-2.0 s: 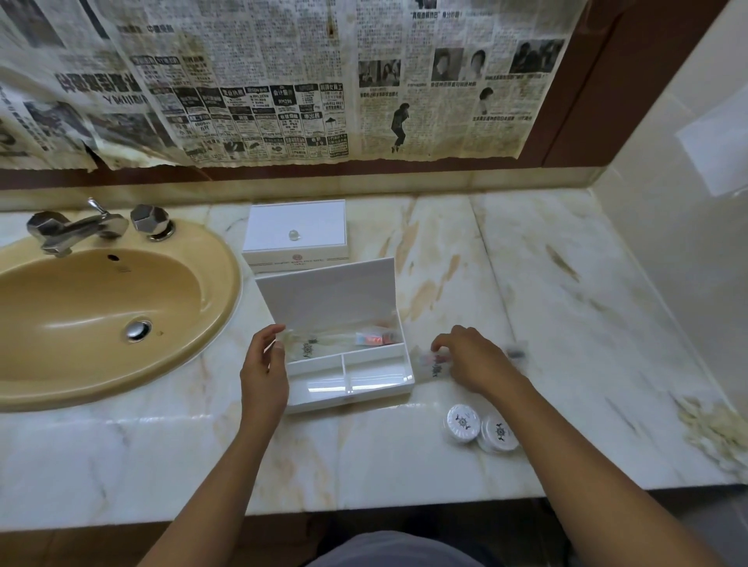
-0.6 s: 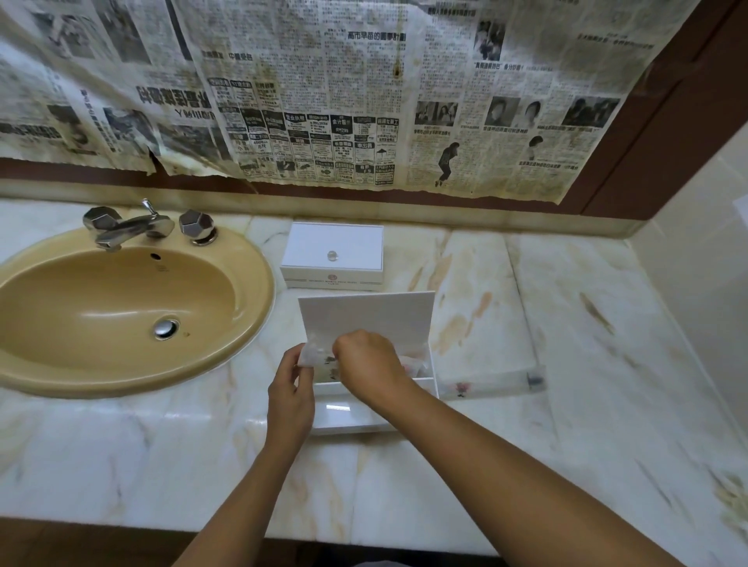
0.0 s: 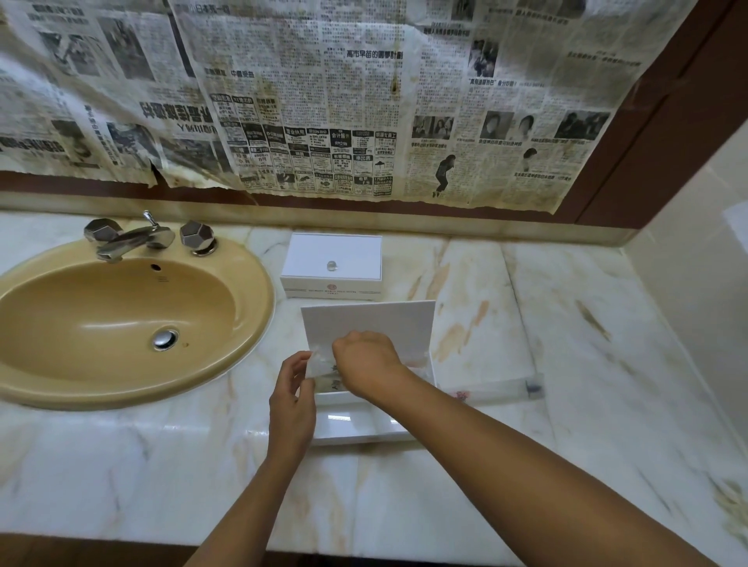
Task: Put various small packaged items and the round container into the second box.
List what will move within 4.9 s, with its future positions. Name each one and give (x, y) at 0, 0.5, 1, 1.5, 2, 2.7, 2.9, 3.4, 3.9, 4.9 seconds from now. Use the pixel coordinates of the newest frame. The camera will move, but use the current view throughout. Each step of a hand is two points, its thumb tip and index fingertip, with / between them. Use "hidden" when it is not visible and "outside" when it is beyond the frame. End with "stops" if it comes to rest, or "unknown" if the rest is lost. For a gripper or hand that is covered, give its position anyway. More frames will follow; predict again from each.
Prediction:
wrapped toothbrush packet: (351, 376) (348, 375) (367, 376) (367, 376) (367, 376) hidden hidden hidden hidden hidden
wrapped toothbrush packet with pink tube: (493, 392) (493, 392) (493, 392) (495, 391) (459, 353) (369, 371) (372, 371) (376, 370) (370, 373) (371, 373)
right hand: (348, 372)/(341, 353) (327, 380)/(357, 391) (391, 368)/(390, 370) (478, 400)/(457, 387) (472, 356)/(467, 354) (351, 372)/(347, 372) (357, 372)/(353, 375) (329, 383)/(343, 379) (392, 392)/(396, 372) (454, 435)/(448, 414)

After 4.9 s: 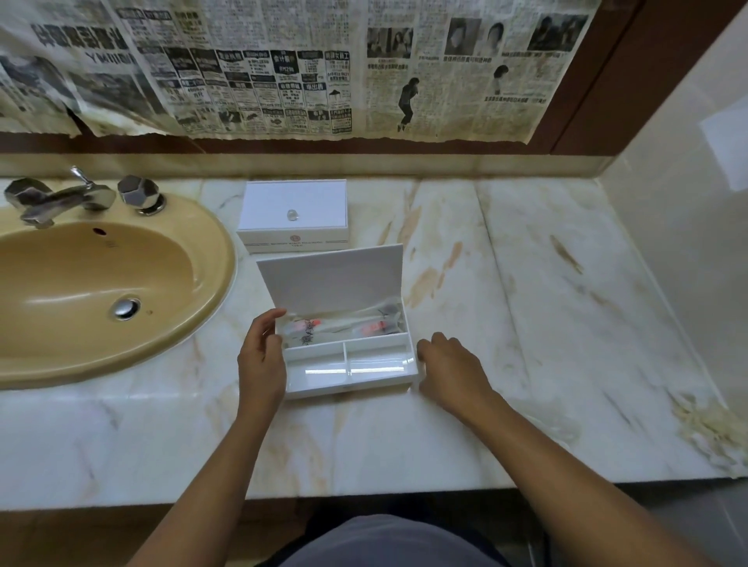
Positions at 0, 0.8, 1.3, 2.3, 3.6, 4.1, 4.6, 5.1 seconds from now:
round white cap with logo: (432, 343) (432, 343) (432, 343) (432, 343) (432, 343) (435, 339) (434, 333) (313, 366)
small clear plastic packets: (548, 421) (548, 421) (548, 421) (548, 421) (511, 373) (496, 375) stops
right hand: (428, 376)/(422, 357) (448, 389)/(446, 346) (488, 422)/(460, 389) (427, 397)/(417, 369) (458, 334)/(455, 318) (423, 336)/(430, 313) (421, 339)/(432, 306) (307, 366)/(318, 357)

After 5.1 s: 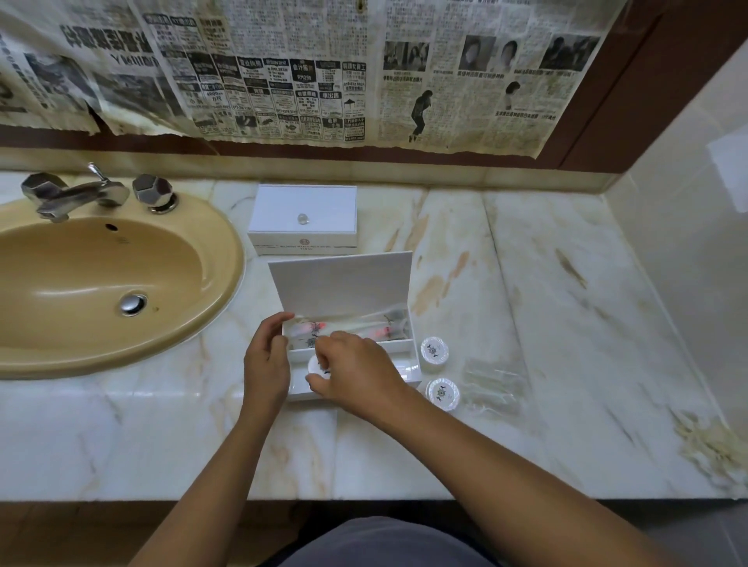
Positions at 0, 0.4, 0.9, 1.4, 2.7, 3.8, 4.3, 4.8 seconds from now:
round white cap with logo: (319, 368) (297, 372) (302, 377) (306, 380) (306, 380) hidden hidden hidden
round white cap with logo: (434, 350) (434, 350) (434, 350) hidden (327, 360) hidden (304, 379) (304, 379)
right hand: (314, 368)/(324, 359) (297, 375)/(307, 372) (298, 365)/(309, 372) (421, 325)/(422, 312) (320, 364)/(325, 336) (297, 371)/(303, 373) (363, 309)/(369, 315) (423, 347)/(430, 328)

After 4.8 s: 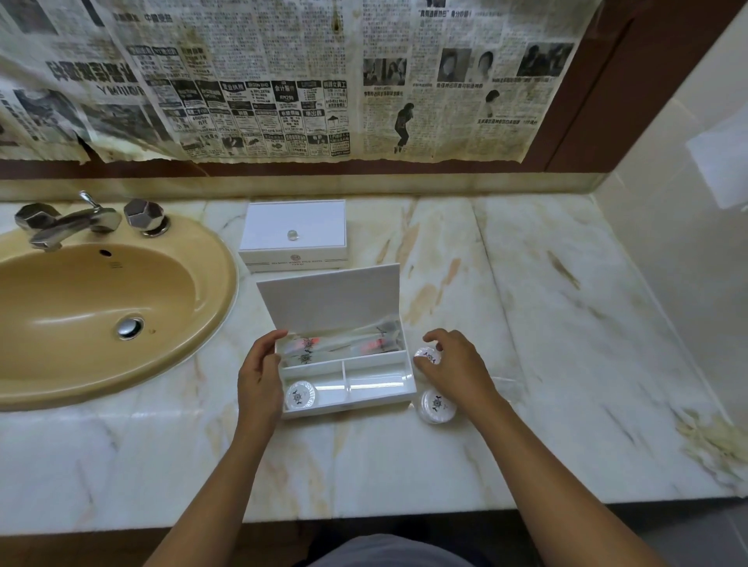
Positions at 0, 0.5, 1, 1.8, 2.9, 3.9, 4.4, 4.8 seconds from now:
round white cap with logo: (428, 355) (428, 350) (366, 332) hidden (299, 395) (299, 395) hidden hidden
round white cap with logo: hidden hidden hidden (422, 363) hidden (416, 326) (293, 387) (294, 395)
right hand: (417, 357)/(424, 337) (418, 356)/(424, 333) (346, 334)/(374, 340) (292, 392)/(302, 388) (408, 317)/(405, 312) (401, 326)/(416, 308) (282, 382)/(302, 378) (299, 381)/(308, 375)

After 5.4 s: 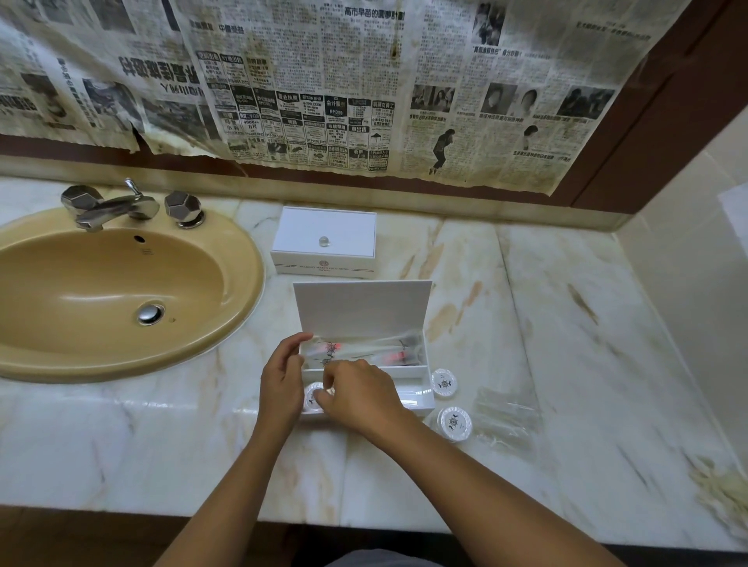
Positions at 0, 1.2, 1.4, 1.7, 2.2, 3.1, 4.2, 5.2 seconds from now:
round white cap with logo: (443, 382) (446, 358) (430, 339) (320, 387) (317, 393) (316, 396) (316, 396) hidden
round white cap with logo: hidden hidden hidden (442, 383) (442, 383) (442, 383) (440, 343) (317, 392)
right hand: (320, 382)/(326, 376) (436, 359)/(445, 340) (410, 337)/(427, 334) (315, 381)/(332, 376) (310, 387)/(328, 382) (436, 348)/(441, 342) (423, 342)/(436, 323) (308, 389)/(319, 369)

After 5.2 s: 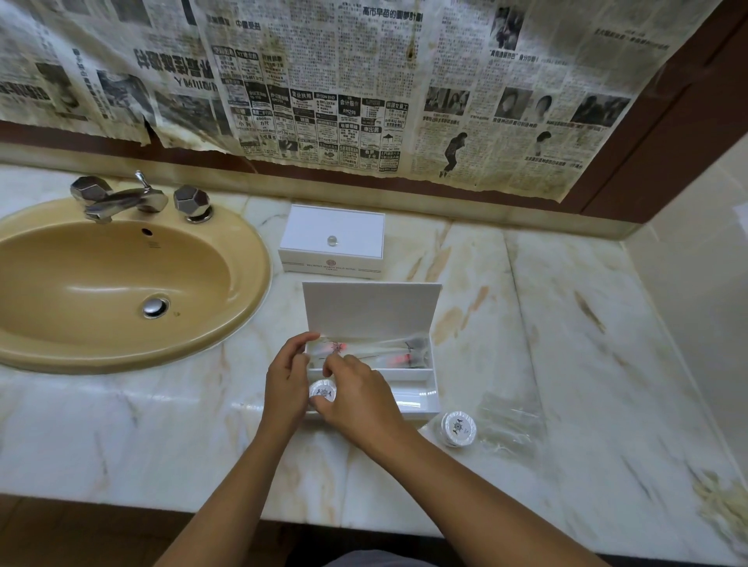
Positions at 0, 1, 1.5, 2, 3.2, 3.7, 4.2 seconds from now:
round white container with logo: (457, 428) (451, 426) (448, 425) (443, 408) (414, 371) (346, 389) hidden
right hand: (314, 389)/(325, 369) (410, 378)/(416, 347) (448, 439)/(441, 404) (435, 416)/(435, 394) (397, 374)/(399, 347) (339, 390)/(347, 372) (346, 381)/(336, 367)

